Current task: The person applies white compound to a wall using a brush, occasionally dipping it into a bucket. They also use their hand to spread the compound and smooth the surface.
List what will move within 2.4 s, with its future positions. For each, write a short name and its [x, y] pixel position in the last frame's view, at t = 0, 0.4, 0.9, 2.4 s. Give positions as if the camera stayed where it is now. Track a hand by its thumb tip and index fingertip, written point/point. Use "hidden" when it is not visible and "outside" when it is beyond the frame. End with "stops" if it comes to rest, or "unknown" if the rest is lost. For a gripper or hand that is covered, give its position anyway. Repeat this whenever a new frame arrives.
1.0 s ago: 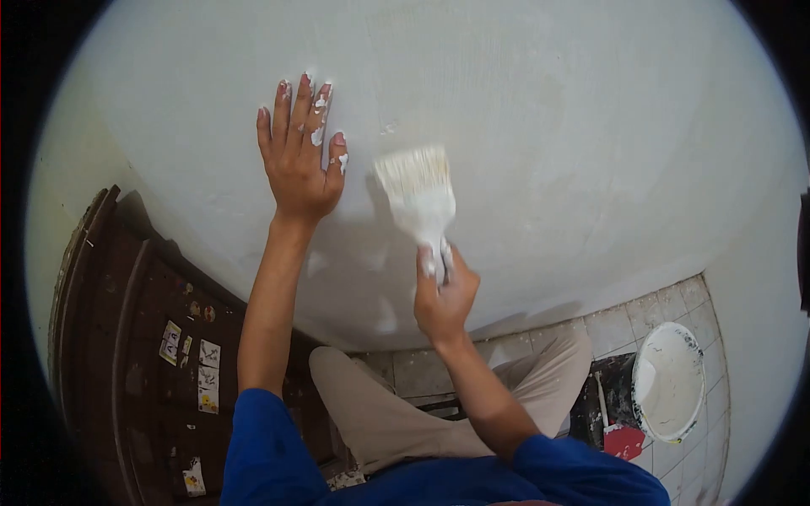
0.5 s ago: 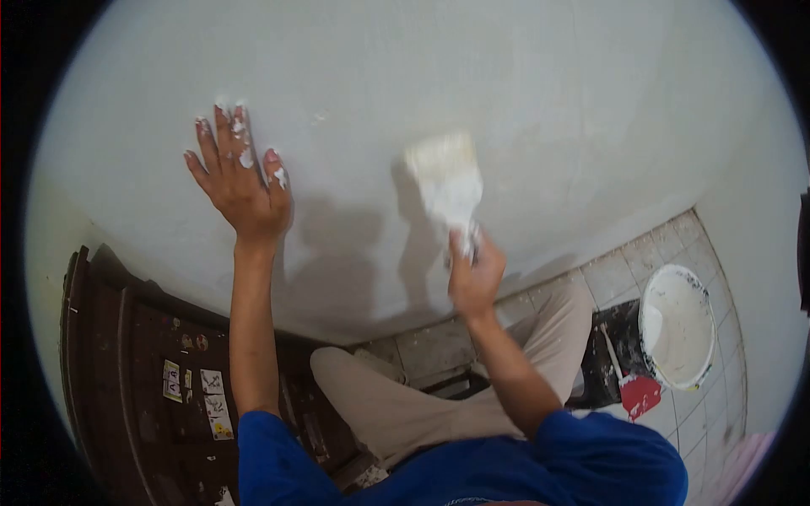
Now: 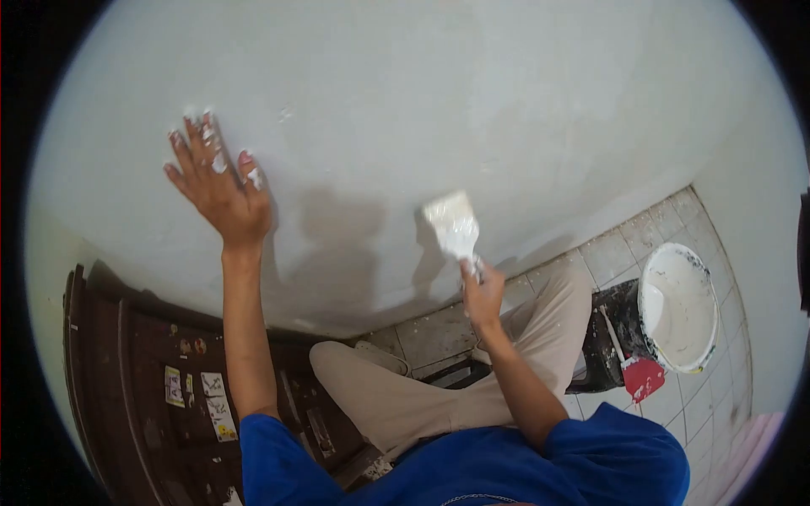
wide white paint brush: [456, 229] [475, 195] [663, 247] [688, 336]
left hand: [245, 149]/[210, 114] [304, 194]/[258, 155] [465, 293]/[474, 270] [622, 349]/[642, 327]
right hand: [464, 260]/[458, 269] [481, 224]/[478, 227] [666, 279]/[658, 287] [683, 364]/[692, 364]

